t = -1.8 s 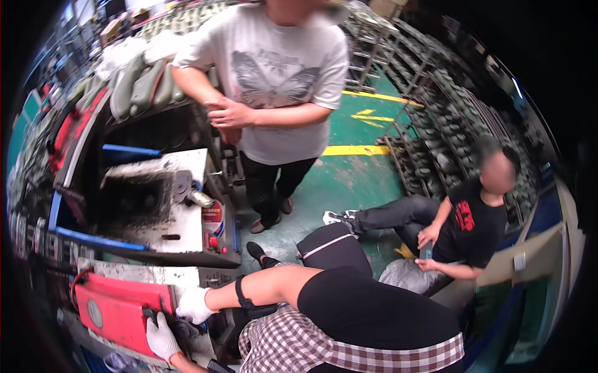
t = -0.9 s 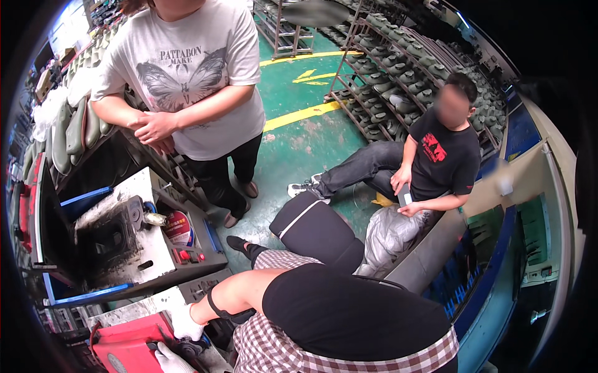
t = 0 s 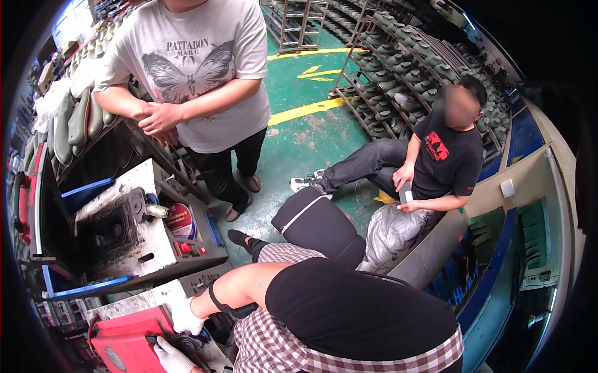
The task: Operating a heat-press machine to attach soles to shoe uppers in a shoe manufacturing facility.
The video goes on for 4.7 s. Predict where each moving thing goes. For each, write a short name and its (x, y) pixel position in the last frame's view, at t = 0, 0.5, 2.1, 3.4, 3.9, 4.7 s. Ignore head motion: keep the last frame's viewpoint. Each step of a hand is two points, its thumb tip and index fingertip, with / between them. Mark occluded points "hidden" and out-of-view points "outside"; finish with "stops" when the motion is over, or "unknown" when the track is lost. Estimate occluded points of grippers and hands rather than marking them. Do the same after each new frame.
red press lid with white badge: (31, 200) (31, 200) (31, 200) (31, 200) (31, 200) (46, 220)
metal cam latch with taped handle: (192, 342) (192, 343) (186, 316) hidden (102, 323) hidden
black shoe on green last: hidden hidden outside (126, 312) (94, 232) hidden
left hand: (160, 337)/(159, 342) (162, 338)/(160, 343) outside (167, 337)/(149, 334) unknown
right hand: (195, 331)/(192, 328) (195, 331)/(192, 328) (194, 305)/(185, 302) (146, 314)/(129, 295) (112, 233)/(97, 229) (176, 195)/(180, 197)

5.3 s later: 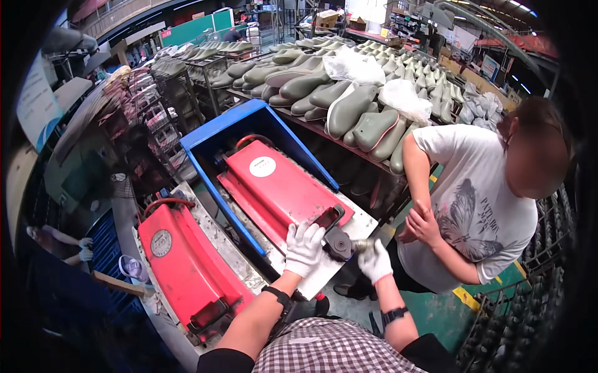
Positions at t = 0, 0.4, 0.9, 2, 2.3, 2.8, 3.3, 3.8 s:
left hand: (318, 245)/(322, 229) (264, 285)/(261, 272) (232, 309)/(223, 309) (230, 303)/(222, 312) stops
right hand: (378, 236)/(370, 244) (324, 284)/(321, 287) (249, 331)/(250, 320) (246, 333)/(245, 321) stops

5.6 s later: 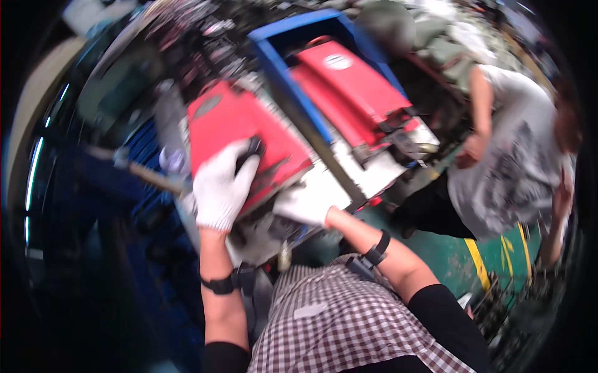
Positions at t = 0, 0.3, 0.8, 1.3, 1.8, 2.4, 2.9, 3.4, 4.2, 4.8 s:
red press lid with worn grey badge: (243, 132) (227, 111) (213, 99) (213, 99) (213, 99) (213, 99) (213, 99) (213, 99) (242, 155) (246, 152)
black shoe on green last: hidden (250, 159) (218, 207) (205, 291) hidden hidden hidden hidden hidden hidden
black shoe on green last: hidden hidden hidden hidden hidden (226, 351) (230, 254) (242, 152) (264, 181) hidden
left hand: (257, 163)/(247, 145) (216, 152)/(191, 119) (214, 241)/(225, 224) (190, 282)/(191, 285) (203, 315)/(194, 325) (213, 355)/(216, 350) (231, 284)/(239, 264) (144, 195)/(108, 180) (237, 126)/(238, 132) (287, 194)/(277, 194)
right hand: (280, 213)/(277, 205) (247, 189)/(247, 157) (238, 219)/(235, 194) (269, 225)/(262, 216) (270, 224)/(265, 218) (266, 224)/(266, 219) (240, 260)/(234, 230) (244, 174)/(239, 150) (282, 174)/(282, 161) (285, 243)/(275, 248)

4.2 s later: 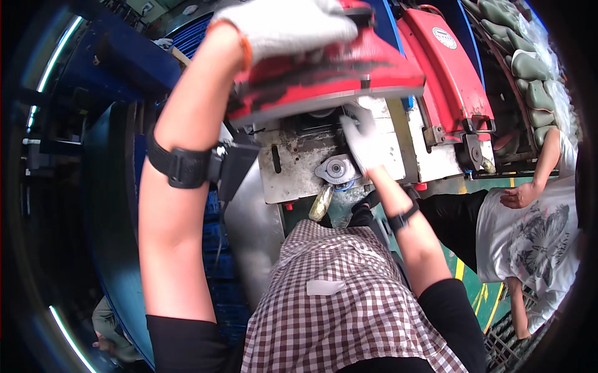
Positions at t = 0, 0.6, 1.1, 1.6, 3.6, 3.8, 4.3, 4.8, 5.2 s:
red press lid with worn grey badge: (322, 75) (314, 75) (315, 71) (293, 81) stops
metal cam latch with taped handle: (336, 171) (339, 175) (320, 173) stops
metal cam latch with taped handle: (476, 153) (476, 153) (476, 153) (459, 153) (468, 161) stops
black shoe on green last: hidden hidden hidden hidden (349, 113) (246, 150) (210, 252) (166, 233) hidden
left hand: (355, 32)/(343, 42) (346, 143)/(333, 138) (331, 125)/(331, 112) (428, 147)/(436, 130) (323, 132)/(324, 123) (214, 174)/(236, 149) (197, 252)/(201, 246) (167, 238)/(165, 241) (205, 198)/(187, 187)
right hand: (344, 118)/(349, 103) (320, 198)/(302, 198) (443, 165)/(446, 155) (472, 150)/(472, 155) (386, 151)/(378, 120) (302, 176)/(286, 134) (328, 210)/(321, 186) (323, 205)/(314, 182) (320, 205)/(316, 184)

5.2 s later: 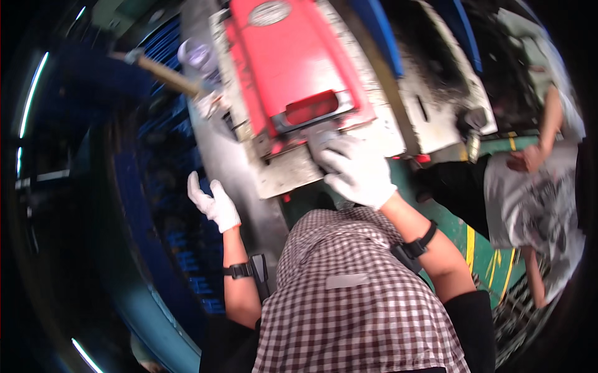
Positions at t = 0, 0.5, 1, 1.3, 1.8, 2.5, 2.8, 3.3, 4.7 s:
red press lid with worn grey badge: (292, 58) (287, 45) (304, 37) (306, 38) (316, 42) (294, 31) (291, 30) (285, 33) (289, 29)
left hand: (215, 183)/(195, 175) (319, 97)/(305, 103) (319, 87)/(308, 94) (323, 93)/(313, 97) (327, 105)/(320, 103) (315, 79)/(305, 86) (315, 82)/(305, 90) (315, 85)/(305, 92) (314, 79)/(303, 87)
right hand: (332, 176)/(327, 154) (391, 195)/(395, 183) (364, 263)/(359, 264) (378, 243)/(376, 242) stops

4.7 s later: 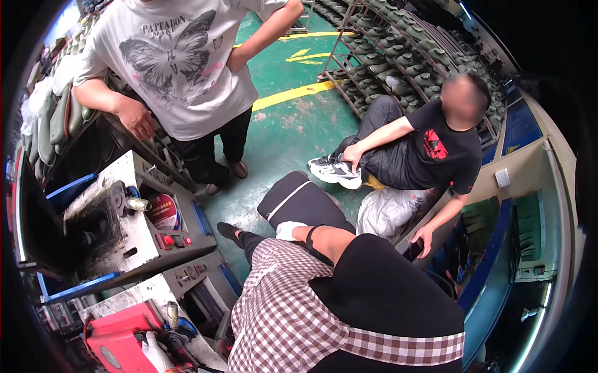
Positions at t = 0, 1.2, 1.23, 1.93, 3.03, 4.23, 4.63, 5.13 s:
red press lid with worn grey badge: (120, 342) (121, 343) (122, 342) outside stops
black shoe on green last: hidden hidden hidden hidden outside (120, 341) (63, 265) (76, 268)
left hand: (145, 331)/(153, 335) (147, 335)/(148, 338) (147, 333)/(144, 337) (218, 372)/outside outside (163, 361)/(140, 354) unknown
right hand: (277, 239)/(280, 238) (279, 239)/(281, 237) (280, 239)/(282, 237) (262, 237)/(265, 235) (248, 227)/(248, 225) (134, 344)/(116, 318) (81, 269)/(59, 250) (97, 269)/(74, 252)

